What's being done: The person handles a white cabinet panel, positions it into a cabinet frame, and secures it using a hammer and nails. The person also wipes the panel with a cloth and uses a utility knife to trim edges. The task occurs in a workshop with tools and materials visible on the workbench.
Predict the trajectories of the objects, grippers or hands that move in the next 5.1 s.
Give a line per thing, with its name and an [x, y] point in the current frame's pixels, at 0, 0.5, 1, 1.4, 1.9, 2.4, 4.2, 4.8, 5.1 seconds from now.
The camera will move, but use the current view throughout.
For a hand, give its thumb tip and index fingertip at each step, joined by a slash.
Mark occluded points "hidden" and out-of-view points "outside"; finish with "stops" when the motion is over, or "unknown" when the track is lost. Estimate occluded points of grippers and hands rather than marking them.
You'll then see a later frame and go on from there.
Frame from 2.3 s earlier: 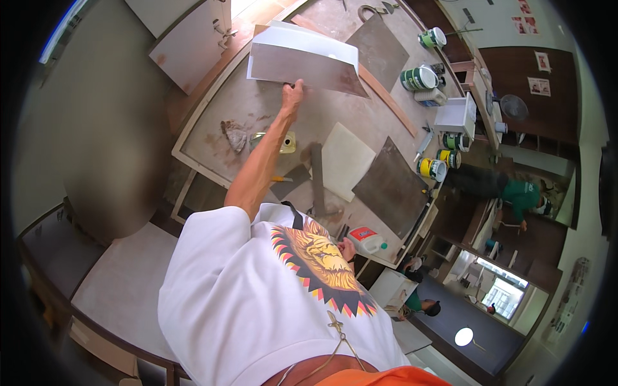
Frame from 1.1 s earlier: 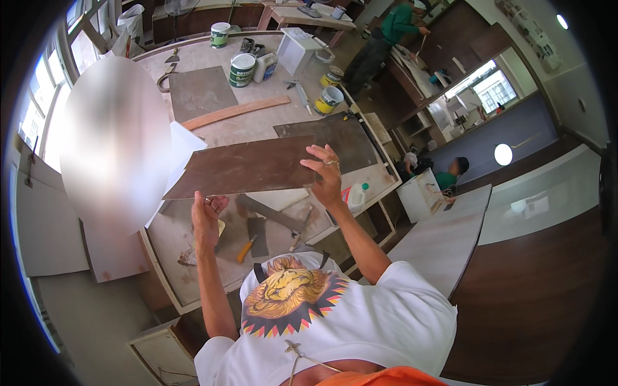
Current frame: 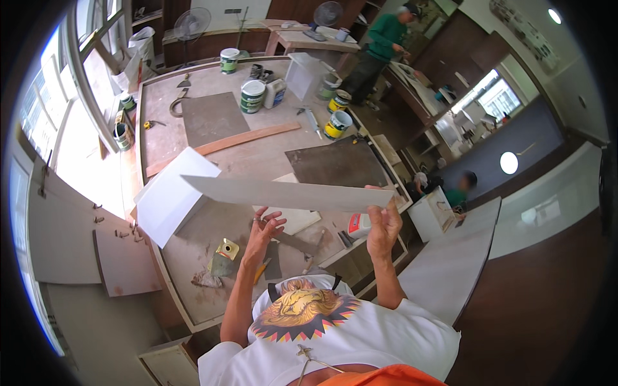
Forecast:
long light-grey laminate sheet with brown back: [290, 195] [286, 190] [278, 192] [278, 193] [282, 190] [281, 189] [271, 176] stops
left hand: [273, 219]/[270, 208] [253, 213]/[254, 205] [242, 209]/[239, 199] [239, 209]/[232, 198] [249, 211]/[243, 205] [252, 210]/[242, 203] [228, 215]/[221, 207] [222, 215]/[218, 204] [222, 215]/[214, 204]
right hand: [371, 207]/[372, 191] [364, 209]/[364, 195] [357, 216]/[359, 200] [361, 208]/[367, 195] [350, 208]/[359, 195] [349, 205]/[358, 195] [338, 185]/[344, 179] stops

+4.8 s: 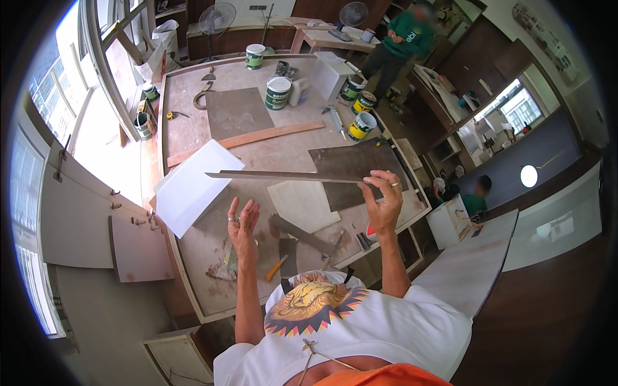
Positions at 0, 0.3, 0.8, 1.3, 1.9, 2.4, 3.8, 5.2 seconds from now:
left hand: [243, 211]/[238, 200] [242, 211]/[234, 199] [241, 213]/[232, 201] [245, 212]/[233, 199] [242, 214]/[236, 195] [247, 214]/[235, 200] [246, 216]/[235, 203] [256, 223]/[248, 209]

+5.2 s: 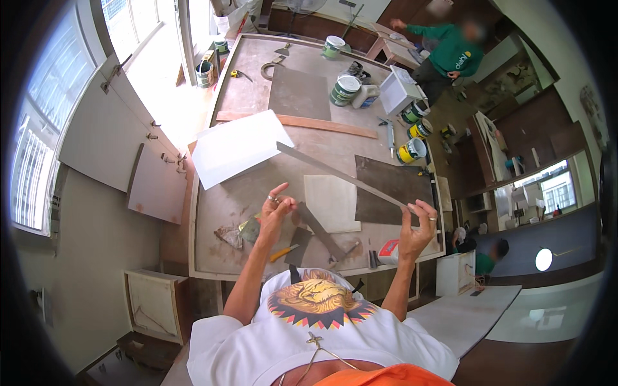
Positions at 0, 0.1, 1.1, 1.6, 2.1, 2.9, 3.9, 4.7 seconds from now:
long light-grey laminate sheet with brown back: [345, 177] [344, 176] [333, 170] [335, 178] [334, 201] [374, 236] [382, 227] [284, 285]
left hand: [289, 199]/[286, 184] [289, 200]/[286, 185] [283, 195]/[281, 181] [277, 200]/[280, 186] [290, 235]/[275, 218] [349, 260]/[339, 247] [346, 256]/[342, 246] [271, 292]/[256, 287]
right hand: [405, 210]/[410, 206] [404, 210]/[410, 206] [396, 201]/[402, 196] [398, 209]/[405, 204] [402, 211]/[408, 207] [420, 235]/[424, 232] [424, 230]/[428, 228] [338, 251]/[337, 248]

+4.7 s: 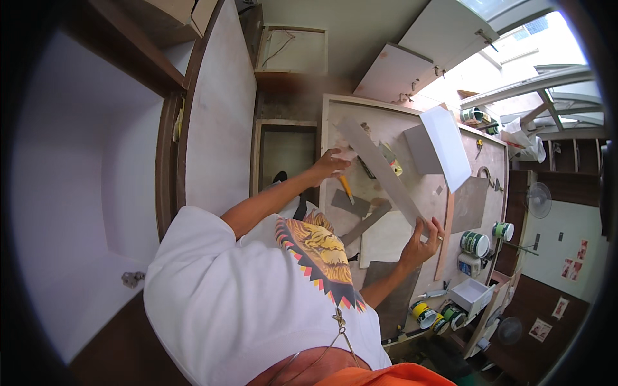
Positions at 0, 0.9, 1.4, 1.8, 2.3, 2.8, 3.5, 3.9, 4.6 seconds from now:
long light-grey laminate sheet with brown back: [382, 172] [323, 98] [306, 87] [299, 80] [303, 77] [298, 78] [295, 79] stops
left hand: [348, 164]/[341, 152] [303, 112]/[302, 112] [290, 104]/[290, 103] [286, 93]/[285, 93] [286, 88]/[285, 89] [285, 90]/[281, 90] stops
right hand: [421, 222]/[425, 220] [372, 103]/[374, 98] [344, 84]/[345, 68] [336, 76]/[336, 64] [335, 74]/[336, 65] [331, 80]/[331, 73] [325, 81]/[327, 75] stops

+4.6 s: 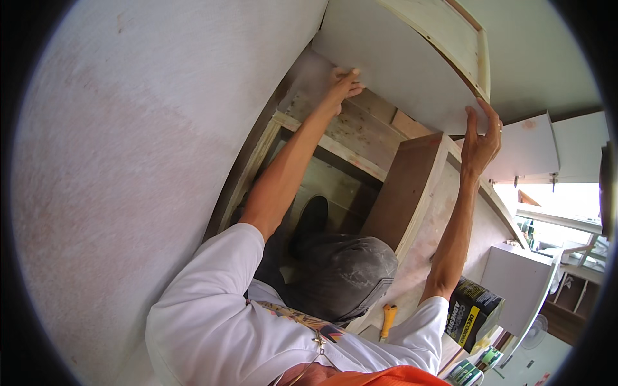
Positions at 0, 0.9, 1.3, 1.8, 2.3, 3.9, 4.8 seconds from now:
long light-grey laminate sheet with brown back: [398, 60] [395, 62] [396, 61] [390, 60] [385, 54] [386, 58] [388, 63]
right hand: [471, 109]/[479, 101] [404, 57]/[424, 54] [408, 50]/[426, 49] [406, 46]/[425, 43] [404, 45]/[422, 41] [402, 51]/[419, 48] [398, 48]/[420, 49]

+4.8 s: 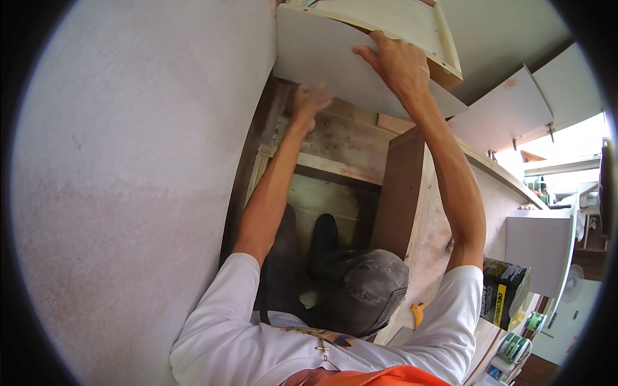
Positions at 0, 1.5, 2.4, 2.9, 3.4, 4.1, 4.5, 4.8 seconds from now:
right hand: [355, 49]/[377, 43] [356, 47]/[375, 39] [446, 88]/[460, 85] [449, 82]/[469, 84] [448, 79]/[472, 82] [449, 77]/[472, 81] [450, 77]/[474, 81] [438, 89]/[468, 84]

